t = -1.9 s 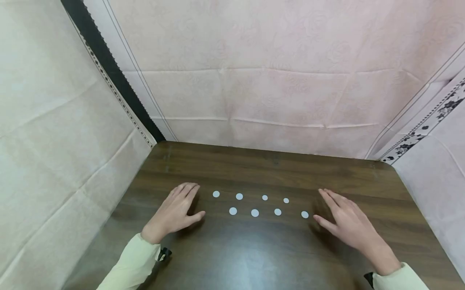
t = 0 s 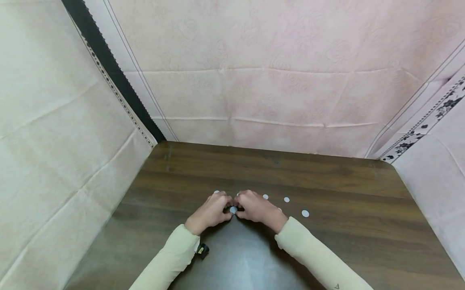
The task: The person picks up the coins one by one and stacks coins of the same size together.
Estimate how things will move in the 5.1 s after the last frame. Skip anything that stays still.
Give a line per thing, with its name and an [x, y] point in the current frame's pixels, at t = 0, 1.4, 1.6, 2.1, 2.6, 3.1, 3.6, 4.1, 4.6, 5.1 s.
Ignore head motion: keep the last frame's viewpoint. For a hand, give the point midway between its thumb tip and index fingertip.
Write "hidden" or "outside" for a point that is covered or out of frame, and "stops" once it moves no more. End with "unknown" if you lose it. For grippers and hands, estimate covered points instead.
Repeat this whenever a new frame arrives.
large silver coin: [233, 210] [233, 223] [235, 227] stops
large silver coin: [255, 212] [255, 212] [255, 212] [255, 212] [255, 212] [255, 212] [254, 213] [254, 213] [252, 214] [249, 220]
left hand: [230, 211] [229, 226] [231, 229] stops
right hand: [235, 212] [240, 227] [241, 230] [245, 226] [252, 216] [254, 216] [256, 214] [255, 214] [252, 216] [248, 221]

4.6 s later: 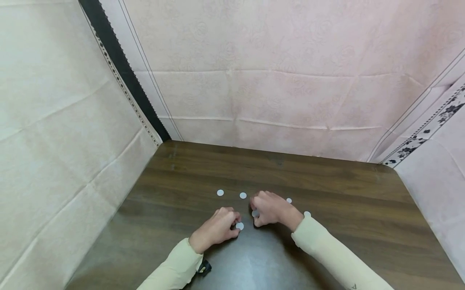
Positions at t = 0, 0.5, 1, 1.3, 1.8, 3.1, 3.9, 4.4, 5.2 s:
large silver coin: [256, 213] [253, 219] [248, 223] [245, 225] [243, 225] stops
left hand: [237, 228] [237, 228] [236, 227] [235, 227] [235, 228] [233, 227] [232, 228] [233, 227] [222, 206]
right hand: [255, 216] [251, 220] [249, 225] [246, 227] [244, 228] stops

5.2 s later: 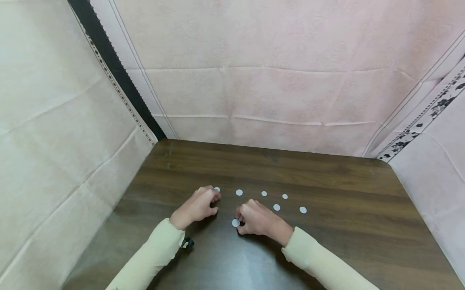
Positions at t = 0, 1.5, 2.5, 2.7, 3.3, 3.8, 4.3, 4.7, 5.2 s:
medium silver coin: [217, 189] [217, 190] [217, 195] [217, 199] [217, 212] [217, 219] stops
left hand: [217, 204] [215, 193] [215, 196] [214, 200] [214, 214] [214, 221] stops
right hand: [237, 225] [237, 225] [237, 225] [237, 225] [236, 225] [236, 225] [237, 225] [240, 214] [240, 197]

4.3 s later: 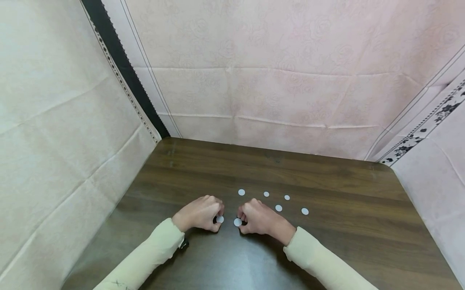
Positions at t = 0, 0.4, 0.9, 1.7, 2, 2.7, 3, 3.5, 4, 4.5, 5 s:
medium silver coin: [241, 193] [241, 193] [241, 193] [240, 192] [239, 193] [238, 196] [237, 202] [232, 210] [227, 217] [222, 219] [220, 218]
right hand: [239, 224] [242, 214] [242, 197] [240, 195] [238, 194] [238, 198] [235, 204] [232, 212] [227, 219] [224, 221] [221, 220]

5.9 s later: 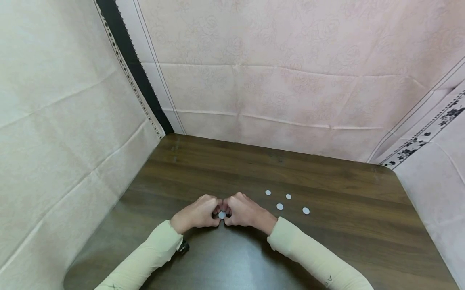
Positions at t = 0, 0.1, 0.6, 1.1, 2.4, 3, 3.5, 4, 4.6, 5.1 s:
silver coin: [280, 207] [280, 207] [280, 207] [280, 207] [280, 207] [280, 207] [280, 206] [280, 206] [278, 208] [271, 211]
right hand: [223, 216] [224, 216] [223, 216] [223, 217] [261, 209] [283, 206] [280, 207] [281, 208] [282, 209] [274, 212]

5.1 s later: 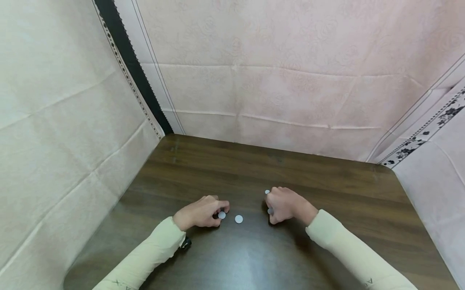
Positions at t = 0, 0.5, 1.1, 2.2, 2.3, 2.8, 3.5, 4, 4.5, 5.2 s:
silver coin: [271, 211] [260, 217] [256, 220] stops
left hand: [221, 217] [221, 216] [220, 216] [250, 222] [250, 222] [254, 222] stops
right hand: [274, 212] [263, 217] [259, 221] [260, 222] [261, 222] [263, 221] [301, 208] [307, 209] stops

